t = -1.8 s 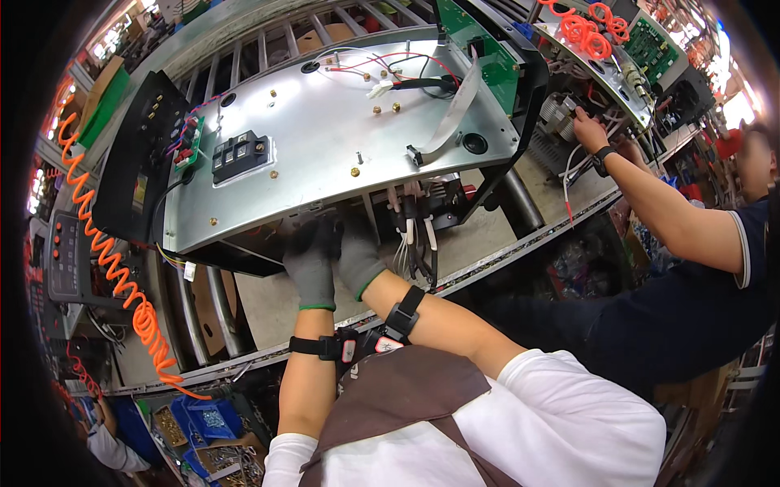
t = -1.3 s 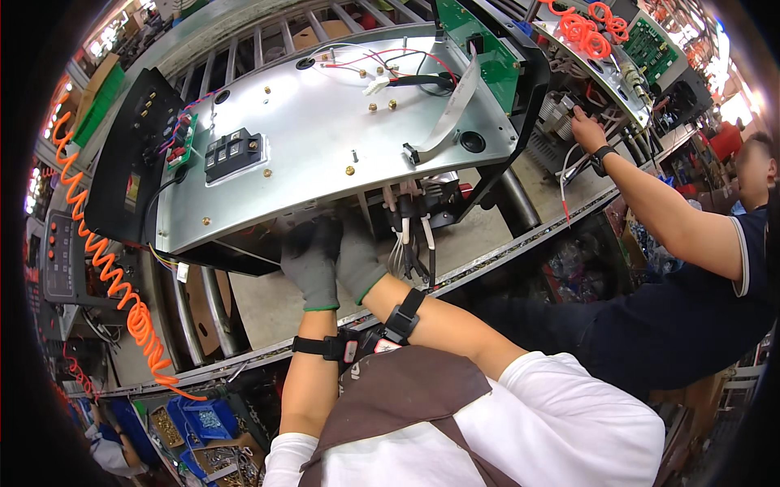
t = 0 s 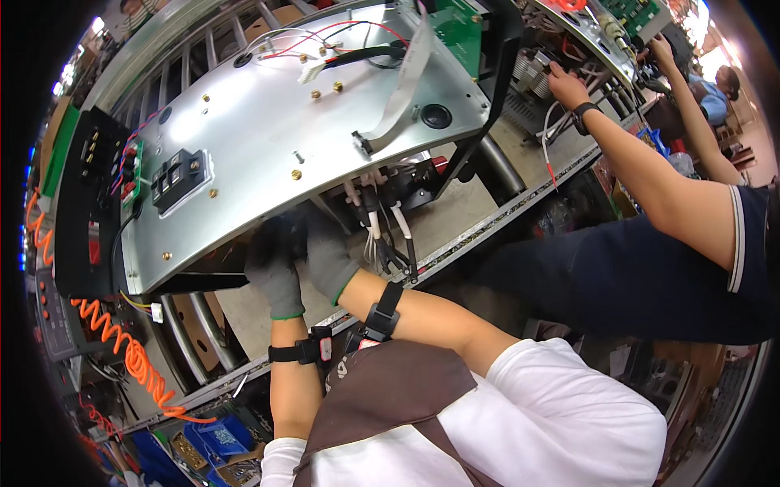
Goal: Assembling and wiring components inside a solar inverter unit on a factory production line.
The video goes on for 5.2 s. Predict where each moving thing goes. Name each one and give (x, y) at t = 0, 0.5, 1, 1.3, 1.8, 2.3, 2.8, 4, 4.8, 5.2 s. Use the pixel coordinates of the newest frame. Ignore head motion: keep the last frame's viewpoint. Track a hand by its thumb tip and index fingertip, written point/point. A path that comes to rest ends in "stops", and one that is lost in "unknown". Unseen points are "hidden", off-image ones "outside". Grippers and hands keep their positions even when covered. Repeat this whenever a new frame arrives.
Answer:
left hand: (291, 230)/(278, 219) (278, 237)/(271, 224) (276, 234)/(272, 223) (278, 233)/(270, 225) (275, 236)/(266, 227) (277, 238)/(268, 229) (277, 235)/(268, 225) (301, 237)/(295, 218) (290, 216)/(287, 212) (301, 223)/(288, 213)
right hand: (299, 215)/(291, 216) (293, 225)/(287, 218) (367, 247)/(358, 235) (434, 171)/(439, 152) (429, 172)/(424, 158) (427, 172)/(424, 159) (425, 169)/(424, 155) (430, 164)/(426, 155) stops

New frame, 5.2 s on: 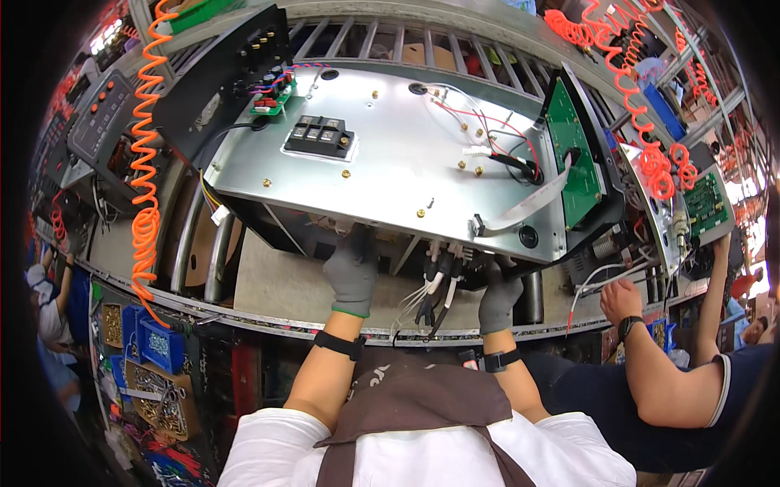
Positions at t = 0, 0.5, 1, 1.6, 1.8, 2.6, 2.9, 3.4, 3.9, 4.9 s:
left hand: (368, 238)/(363, 224) (367, 231)/(355, 220) (371, 233)/(364, 225) (370, 227)/(366, 227) (378, 265)/(375, 235) (364, 226)/(363, 224) (362, 224)/(368, 225) (367, 220)/(358, 215) (365, 222)/(357, 210) (367, 222)/(364, 218)

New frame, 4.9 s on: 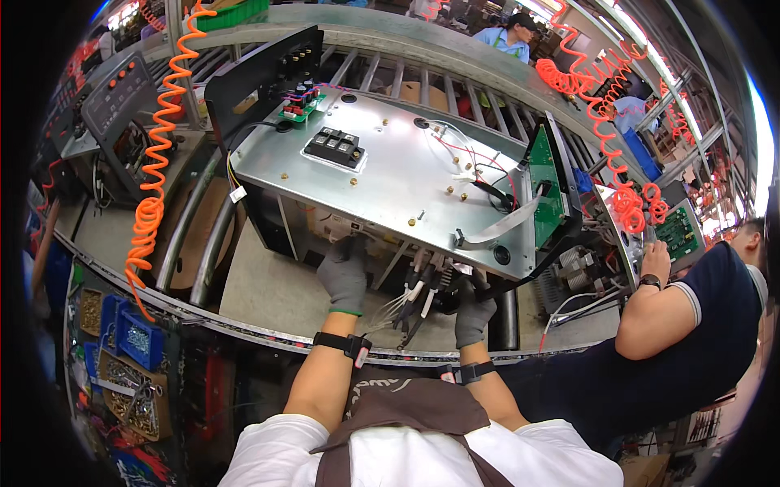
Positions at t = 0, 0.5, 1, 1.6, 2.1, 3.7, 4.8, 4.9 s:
black and green pneumatic angle wrench: hidden hidden hidden (200, 336) (178, 353) (312, 237) stops
orange coiled air hose: (155, 170) (155, 170) (155, 170) (155, 170) (101, 100) (242, 101) (276, 116) (273, 131)
left hand: (361, 239)/(357, 236) (368, 234)/(361, 233) (296, 280)/(289, 268) (220, 337)/(207, 329) (173, 336)/(186, 343) (347, 253)/(335, 228) (329, 260)/(338, 227) (325, 266)/(338, 229)
right hand: (465, 280)/(472, 270) (470, 279)/(478, 268) (468, 280)/(476, 271) (473, 281)/(481, 272) (466, 277)/(474, 269) (464, 281)/(468, 277) (306, 261)/(332, 243) (304, 261)/(331, 244)

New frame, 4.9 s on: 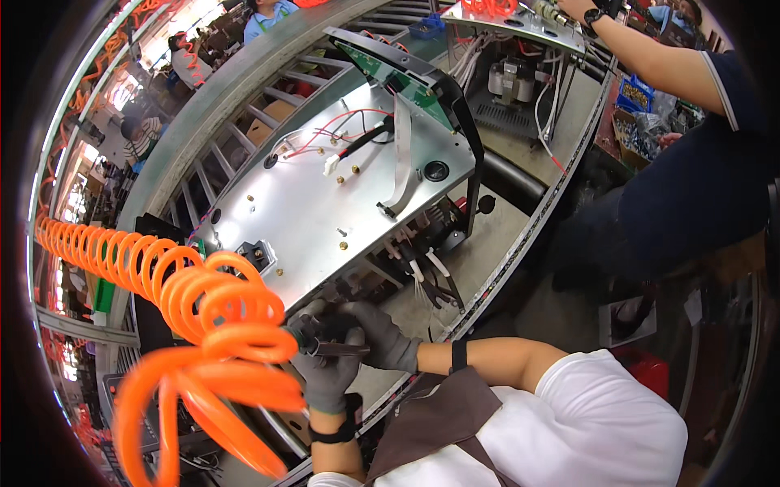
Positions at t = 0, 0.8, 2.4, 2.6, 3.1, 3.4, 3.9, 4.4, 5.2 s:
black and green pneumatic angle wrench: (314, 331) (302, 324) (276, 342) (280, 339) (325, 305) (353, 283) (358, 279) (353, 293) (348, 367)
orange coiled air hose: (213, 304) (199, 280) (155, 337) (170, 319) (300, 255) (329, 151) (307, 152) (310, 184) (271, 334)
left hand: (347, 335)/(321, 307) (334, 334)/(290, 297) (252, 365)/(260, 334) (287, 348)/(265, 318) (320, 330)/(277, 309) (274, 335)/(241, 329) (269, 330)/(242, 311) (270, 328)/(243, 313) (368, 397)/(323, 374)
right hand: (337, 341)/(335, 311) (332, 336)/(331, 303) (302, 335)/(300, 319) (308, 335)/(312, 309) (313, 321)/(312, 293) (331, 302)/(328, 276) (335, 292)/(337, 268) (345, 298)/(333, 280) (370, 395)/(342, 364)

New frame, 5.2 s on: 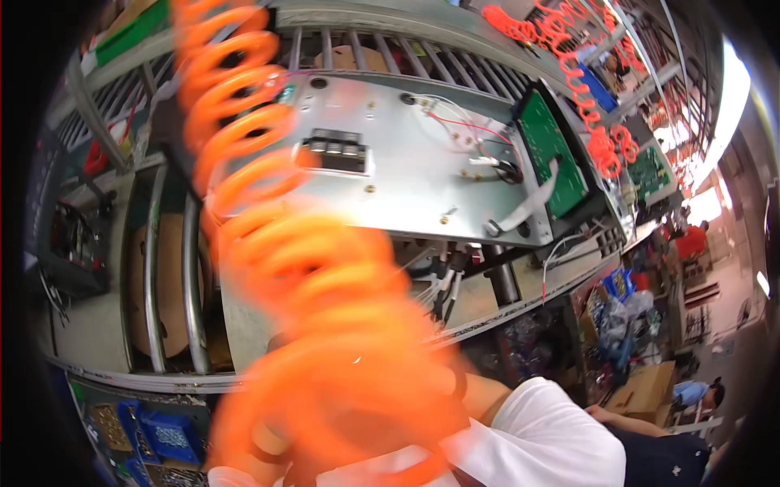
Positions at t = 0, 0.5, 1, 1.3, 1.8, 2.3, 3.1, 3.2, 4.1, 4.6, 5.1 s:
black and green pneumatic angle wrench: (334, 336) (302, 373) (324, 342) (338, 364) (341, 345) (333, 323) (322, 326) (322, 328) (301, 296) (315, 281) (333, 263)
orange coiled air hose: (299, 256) (141, 277) (163, 291) (217, 263) (194, 277) (196, 267) (181, 285) (179, 293) (173, 228) (216, 183) (244, 143)
left hand: (336, 375)/(306, 328) (318, 362)/(298, 347) (322, 339)/(320, 324) (361, 372)/(350, 348) (340, 362)/(329, 355) (339, 334)/(327, 307) (337, 337)/(315, 304) (336, 339)/(319, 305) (319, 314)/(319, 296) (339, 283)/(340, 272) (357, 261)/(360, 246)
right hand: (336, 374)/(326, 328) (324, 384)/(309, 352) (344, 350)/(331, 315) (336, 343)/(325, 354) (360, 317)/(346, 332) (351, 302)/(341, 301) (344, 300)/(333, 304) (342, 297)/(333, 302) (318, 261)/(300, 258) (333, 249)/(313, 246) (343, 238)/(329, 237)

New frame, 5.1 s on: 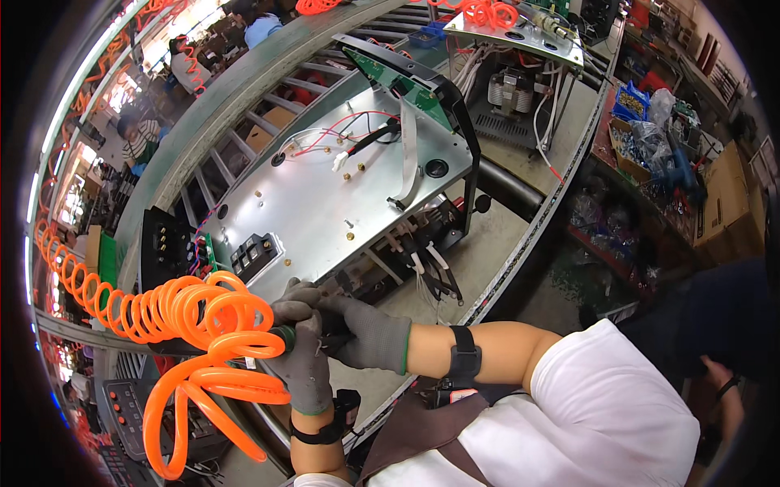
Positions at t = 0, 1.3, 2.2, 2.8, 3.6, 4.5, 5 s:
black and green pneumatic angle wrench: (311, 326) (314, 324) (327, 380) (340, 468) (380, 426) (355, 471) (351, 464)
orange coiled air hose: (195, 310) (198, 307) (196, 371) (228, 477) (235, 371) (249, 426) (228, 436)
left hand: (311, 320)/(301, 310) (310, 308)/(297, 309) (327, 370)/(313, 391) (324, 469)/(318, 473) (383, 414)/(338, 389) (335, 459)/(333, 466) (325, 468)/(326, 468)
right hand: (318, 296)/(306, 305) (349, 349)/(326, 310) (370, 301)/(361, 308) (370, 325)/(367, 334) (365, 367)/(363, 385) (396, 368)/(389, 367) (393, 358)/(390, 353)

